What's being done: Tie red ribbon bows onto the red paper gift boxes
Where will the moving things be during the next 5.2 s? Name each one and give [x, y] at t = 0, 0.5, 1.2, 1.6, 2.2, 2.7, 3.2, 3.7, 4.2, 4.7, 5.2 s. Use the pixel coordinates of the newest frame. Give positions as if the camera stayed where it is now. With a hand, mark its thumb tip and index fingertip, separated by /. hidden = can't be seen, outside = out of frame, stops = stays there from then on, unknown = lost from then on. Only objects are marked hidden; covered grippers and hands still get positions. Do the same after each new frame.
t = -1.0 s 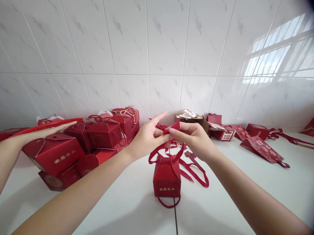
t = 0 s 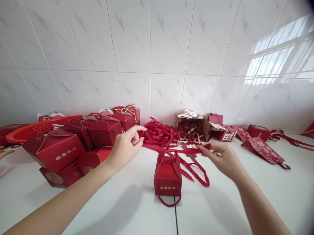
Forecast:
red gift box with rope handle: [168, 176] [169, 177] [171, 177] [177, 175] [174, 184] [172, 179] [169, 178] [211, 145] [238, 141] stops
red satin ribbon: [168, 151] [170, 163] [170, 165] [176, 163] [175, 165] [171, 161] [170, 162] [214, 135] [243, 136] stops
red gift box without handle: [95, 163] [95, 163] [95, 163] [95, 163] [95, 163] [95, 163] [95, 163] [95, 163] [107, 162] [152, 183] [164, 182]
red satin ribbon: [199, 172] [199, 172] [199, 172] [199, 172] [199, 172] [199, 172] [199, 172] [199, 172] [199, 172] [189, 160] [197, 156]
left hand: [140, 142]/[145, 134] [156, 161]/[154, 160] [155, 181]/[156, 183] [170, 162]/[172, 172] [171, 168]/[175, 178] [160, 160]/[159, 164] [159, 160]/[155, 166] [152, 155]/[151, 151] [107, 151]/[90, 149] [142, 190]/[147, 167] [157, 172]/[163, 166]
right hand: [202, 151]/[203, 156] [188, 158]/[184, 148] [192, 168]/[199, 178] [185, 156]/[187, 165] [177, 171]/[180, 171] [187, 167]/[191, 168] [188, 170]/[190, 168] [208, 144]/[222, 134] [197, 156]/[196, 149] [179, 160]/[183, 164] [196, 149]/[199, 158]

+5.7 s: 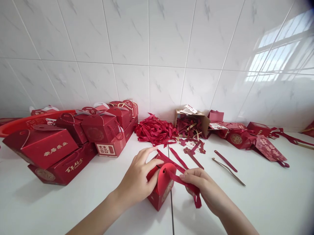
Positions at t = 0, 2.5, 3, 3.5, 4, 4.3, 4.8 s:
red gift box without handle: [160, 183] [157, 186] [162, 191] [163, 191] [165, 186] stops
red satin ribbon: [189, 185] hidden [165, 186] [164, 185] [164, 169] [166, 173] [167, 172]
left hand: [158, 169]/[164, 164] [155, 160]/[157, 155] [150, 162]/[150, 173] [153, 162]/[149, 174] [137, 158]/[137, 165] [157, 169]/[149, 177] [141, 176]/[137, 185]

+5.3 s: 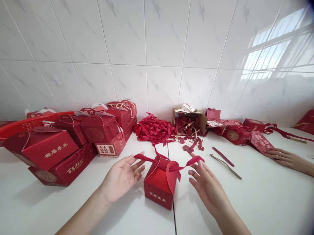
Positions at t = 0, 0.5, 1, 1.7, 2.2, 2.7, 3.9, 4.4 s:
red gift box without handle: [161, 183] [169, 182] [169, 184] [168, 184] [168, 184] [168, 182] [162, 181] [165, 189]
red satin ribbon: [164, 166] [167, 163] [168, 164] [170, 133] [163, 144] [167, 157] [159, 169] [165, 173]
left hand: [136, 160]/[141, 154] [135, 138]/[140, 142] [153, 114]/[157, 113] [173, 129]/[164, 108] [161, 134]/[164, 125] [129, 145]/[132, 137] [147, 172]/[143, 181] [157, 170]/[159, 180]
right hand: [198, 162]/[192, 160] [204, 137]/[198, 136] [195, 118]/[192, 122] [176, 126]/[170, 127] [177, 142]/[164, 143] [210, 151]/[212, 161] [189, 160]/[195, 177] [183, 164]/[184, 171]

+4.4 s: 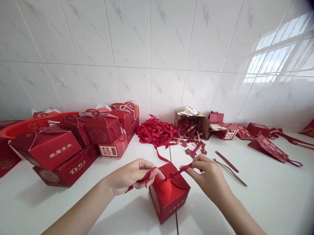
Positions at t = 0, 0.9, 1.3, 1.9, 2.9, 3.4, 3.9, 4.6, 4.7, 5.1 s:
red gift box without handle: [169, 193] [169, 198] [169, 192] [167, 190] [194, 160] [248, 141] stops
red satin ribbon: [169, 176] [174, 175] [170, 174] [169, 176] [198, 144] [252, 134] stops
red gift box with rope handle: [104, 130] [104, 130] [104, 130] [104, 130] [104, 130] [102, 129] [123, 150] [160, 186] stops
red satin ribbon: [162, 157] [162, 157] [162, 157] [162, 157] [162, 157] [162, 157] [177, 163] [234, 195] [242, 197] [215, 193]
left hand: [161, 173]/[163, 183] [168, 181]/[180, 183] [158, 172]/[159, 177] [154, 169]/[148, 177] [131, 157]/[132, 153] [107, 135]/[81, 122] unknown
right hand: [187, 167]/[187, 175] [179, 185]/[183, 184] [187, 184]/[193, 187] [193, 187]/[197, 192] [200, 159]/[199, 144] [202, 148]/[204, 139] [178, 171]/[173, 175] [241, 135]/[241, 149] [220, 146]/[228, 165] [184, 174]/[188, 178]

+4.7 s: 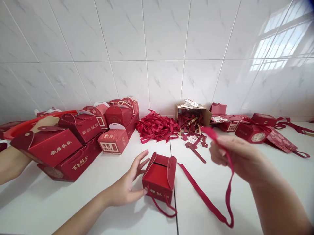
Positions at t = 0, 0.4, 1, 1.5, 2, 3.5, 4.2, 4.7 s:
red satin ribbon: [229, 199] [199, 198] [187, 200] [181, 178] [173, 174] [153, 162] [158, 163] [160, 165]
left hand: [149, 189]/[148, 152] [157, 168]/[164, 159] [160, 159]/[162, 163] [153, 157]/[155, 146] [149, 157]/[149, 157] [149, 152]/[149, 162] [144, 154]/[143, 158] [156, 159]/[150, 166]
right hand: [217, 139]/[226, 158] [181, 168]/[185, 171] [174, 164]/[181, 171] [179, 158]/[176, 160] [162, 158]/[158, 162] [161, 163]/[154, 169] [178, 169]/[183, 173] [179, 163]/[181, 170]

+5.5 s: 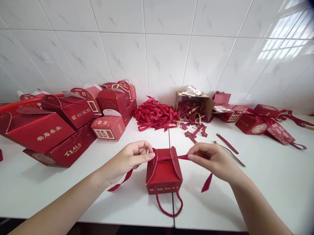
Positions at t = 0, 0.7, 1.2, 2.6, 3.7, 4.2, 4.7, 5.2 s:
red gift box with rope handle: [164, 172] [164, 172] [163, 179] [162, 200] [161, 189] [161, 189] [161, 189] [159, 183]
red satin ribbon: [166, 157] [163, 157] [162, 158] [165, 122] [156, 130] [157, 124] [159, 147] [161, 161]
left hand: [156, 154]/[152, 156] [139, 183]/[143, 175] [118, 142]/[123, 142] [172, 118]/[157, 110] [154, 117]/[159, 110] [152, 119]/[154, 104] [109, 167]/[116, 165] [150, 158]/[144, 161]
right hand: [188, 155]/[189, 160] [188, 175]/[185, 182] [204, 146]/[195, 139] [165, 123]/[158, 115] [181, 127]/[158, 125] [179, 128]/[164, 119] unknown

